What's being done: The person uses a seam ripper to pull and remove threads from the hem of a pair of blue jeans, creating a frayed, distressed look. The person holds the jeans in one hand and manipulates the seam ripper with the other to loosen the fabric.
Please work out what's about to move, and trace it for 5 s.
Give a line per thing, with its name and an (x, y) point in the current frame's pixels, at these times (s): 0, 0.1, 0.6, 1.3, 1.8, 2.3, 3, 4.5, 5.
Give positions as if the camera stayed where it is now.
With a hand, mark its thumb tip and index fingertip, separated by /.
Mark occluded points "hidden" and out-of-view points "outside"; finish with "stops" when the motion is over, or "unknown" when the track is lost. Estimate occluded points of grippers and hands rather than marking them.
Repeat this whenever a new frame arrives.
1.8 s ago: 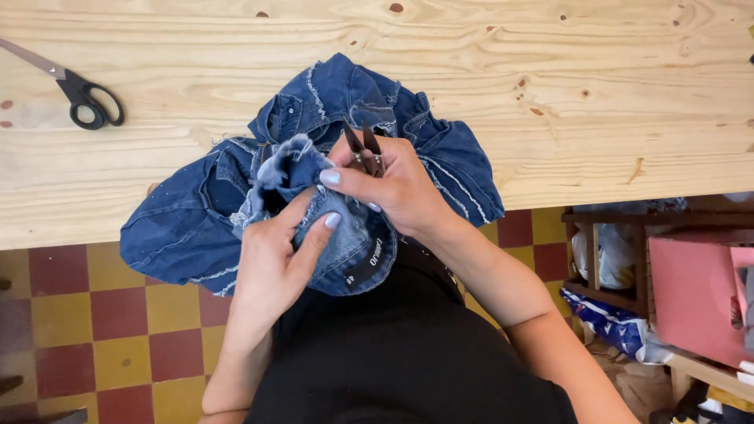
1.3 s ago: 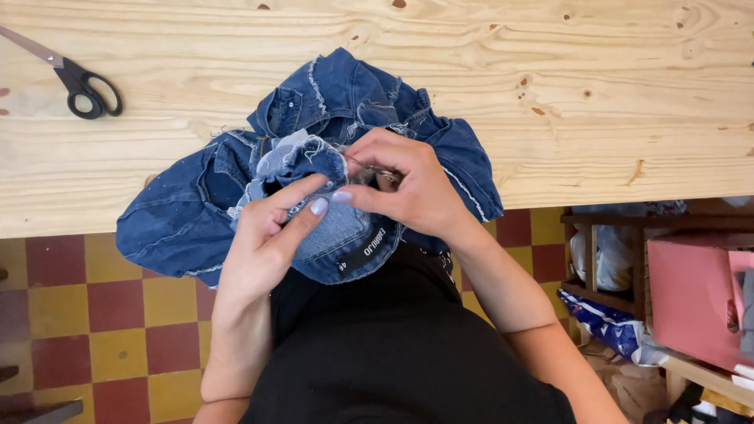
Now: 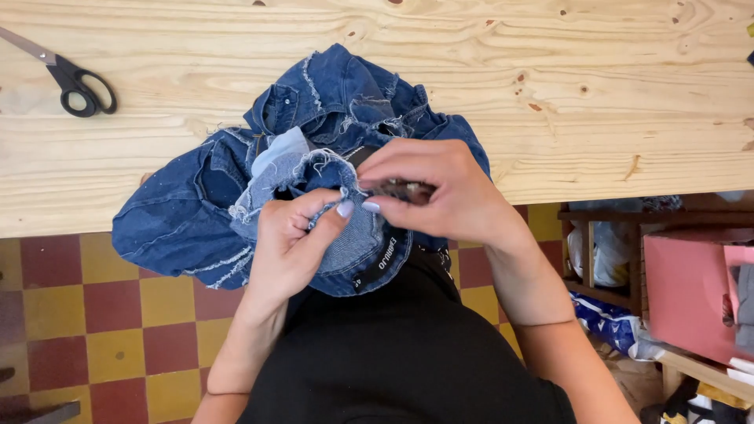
blue denim jeans: (309, 174) (306, 177) (309, 181) (305, 172) (301, 176) (293, 186) (294, 186) (302, 185) (294, 186)
small dark metal thread snips: (398, 188) (388, 221) (401, 184) (402, 206) (380, 172) (401, 131) (401, 140) (400, 118) (441, 125)
left hand: (347, 206)/(358, 219) (355, 213)/(363, 222) (359, 220)/(361, 234) (355, 219)/(361, 219) (370, 226)/(378, 225) (339, 176)/(359, 176) (298, 109)/(306, 125) (359, 184)/(357, 107) (349, 156)/(361, 163)
right hand: (365, 199)/(360, 192) (371, 204)/(366, 202) (372, 203)/(381, 209) (413, 208)/(401, 205) (361, 189)/(375, 199) (384, 149)/(395, 162) (386, 160)/(402, 168) (389, 141)/(405, 143) (406, 125)/(405, 98)

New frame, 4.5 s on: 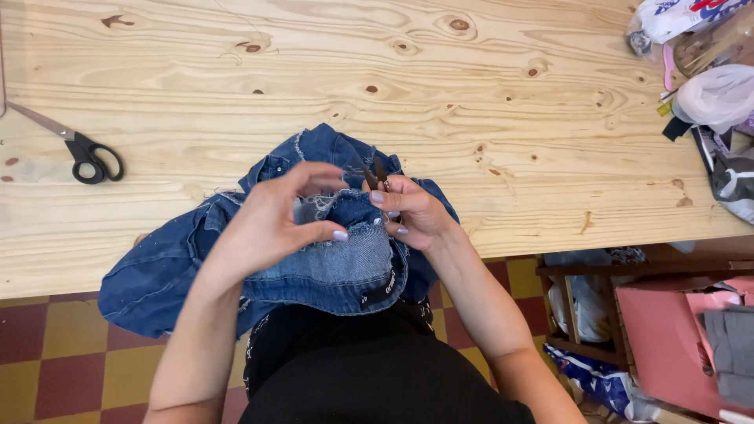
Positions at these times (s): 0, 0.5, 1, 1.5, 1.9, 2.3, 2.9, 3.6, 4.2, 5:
blue denim jeans: (297, 236) (290, 237) (294, 243) (298, 231) (311, 224) (312, 226) (314, 224) (300, 230) (302, 231) (308, 224)
small dark metal thread snips: (378, 181) (410, 186) (405, 210) (436, 166) (389, 227) (396, 224) (391, 249) (440, 186) (450, 158) (374, 249)
left hand: (345, 234)/(344, 174) (337, 212)/(347, 217) (343, 219)/(358, 224) (328, 214)/(346, 212) (306, 208)/(322, 209) (351, 237)/(352, 235) (350, 217)/(353, 232) (335, 210)/(339, 222) stops
right hand: (369, 199)/(383, 202) (382, 187)/(381, 167) (381, 192)/(382, 193) (401, 169)/(405, 157) (358, 236)/(359, 228) (372, 233)/(372, 233) (363, 228)/(365, 234) (393, 185)/(401, 172) (427, 141)/(424, 152) (370, 224)/(362, 219)

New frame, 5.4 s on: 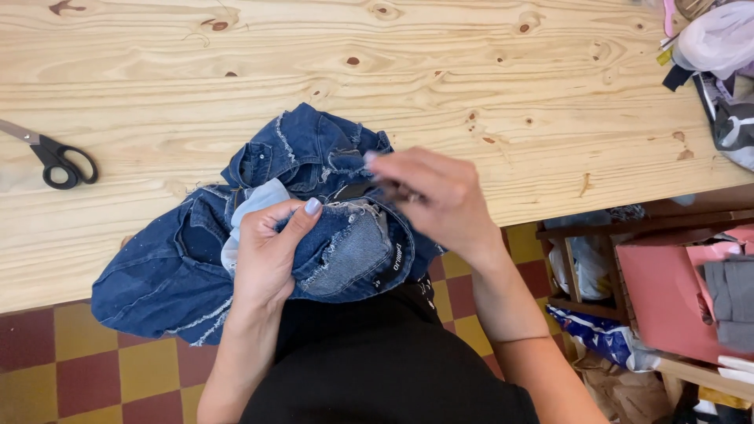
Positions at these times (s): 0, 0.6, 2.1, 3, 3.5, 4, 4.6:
small dark metal thread snips: (398, 191) (399, 181) (367, 253) (409, 206) (381, 242) (389, 211) (371, 253)
left hand: (312, 202)/(316, 218) (311, 204)/(315, 220) (299, 192)/(310, 213) (360, 226)/(356, 238) (351, 224)/(359, 222) stops
right hand: (375, 182)/(369, 170) (392, 157)/(387, 157) (363, 239)/(356, 223) (376, 216)/(372, 207) (374, 216)/(369, 222) (373, 210)/(363, 215) (380, 224)/(362, 214)

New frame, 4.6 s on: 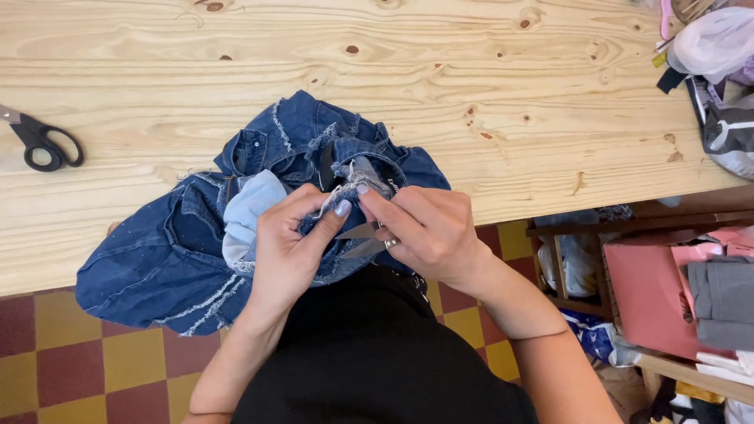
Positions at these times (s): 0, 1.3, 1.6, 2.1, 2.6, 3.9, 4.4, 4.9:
blue denim jeans: (277, 212) (274, 217) (271, 217) (279, 212) (279, 212) (287, 239) (273, 232) (277, 235)
small dark metal thread snips: (370, 238) (376, 210) (438, 167) (440, 142) (388, 163) (511, 128) (470, 187) (362, 257)
left hand: (347, 204)/(354, 210) (346, 202)/(353, 206) (335, 196)/(343, 203) (327, 191)/(319, 217) (335, 192)/(337, 198) (297, 205)/(306, 218) (299, 192)/(322, 206) (309, 205)/(317, 240)
right hand: (381, 209)/(362, 198) (378, 189)/(373, 190) (411, 144)/(404, 127) (402, 127)/(403, 129) (349, 188)/(348, 152) (493, 127)/(484, 177) (427, 171)/(418, 165) (379, 211)/(352, 196)

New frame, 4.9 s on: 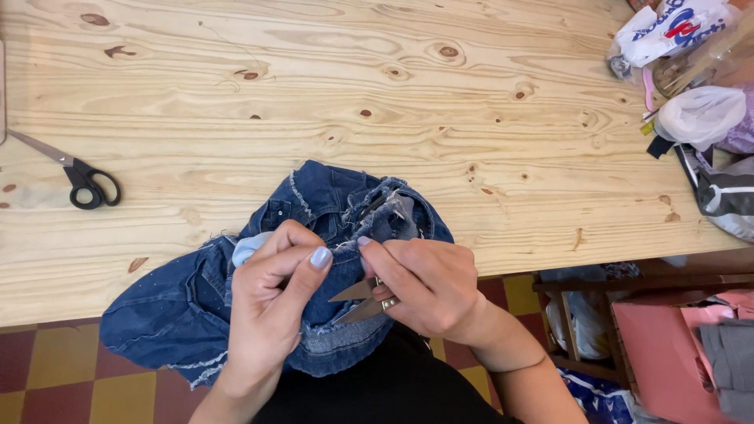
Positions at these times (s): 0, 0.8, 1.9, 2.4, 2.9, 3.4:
blue denim jeans: (297, 277) (301, 280) (289, 281) (277, 283) (278, 280) (280, 271)
small dark metal thread snips: (369, 299) (382, 202) (377, 273) (342, 283) (364, 241) (352, 268)
left hand: (326, 252)/(330, 283) (360, 249)/(355, 239) (305, 248)/(317, 261) (312, 241)/(330, 256) (304, 235)/(280, 286) (297, 251)/(310, 281)
right hand: (385, 259)/(363, 246) (366, 223)/(356, 238) (355, 252)/(346, 237) (345, 258)/(334, 234) (368, 253)/(350, 259) (350, 277)/(343, 303)

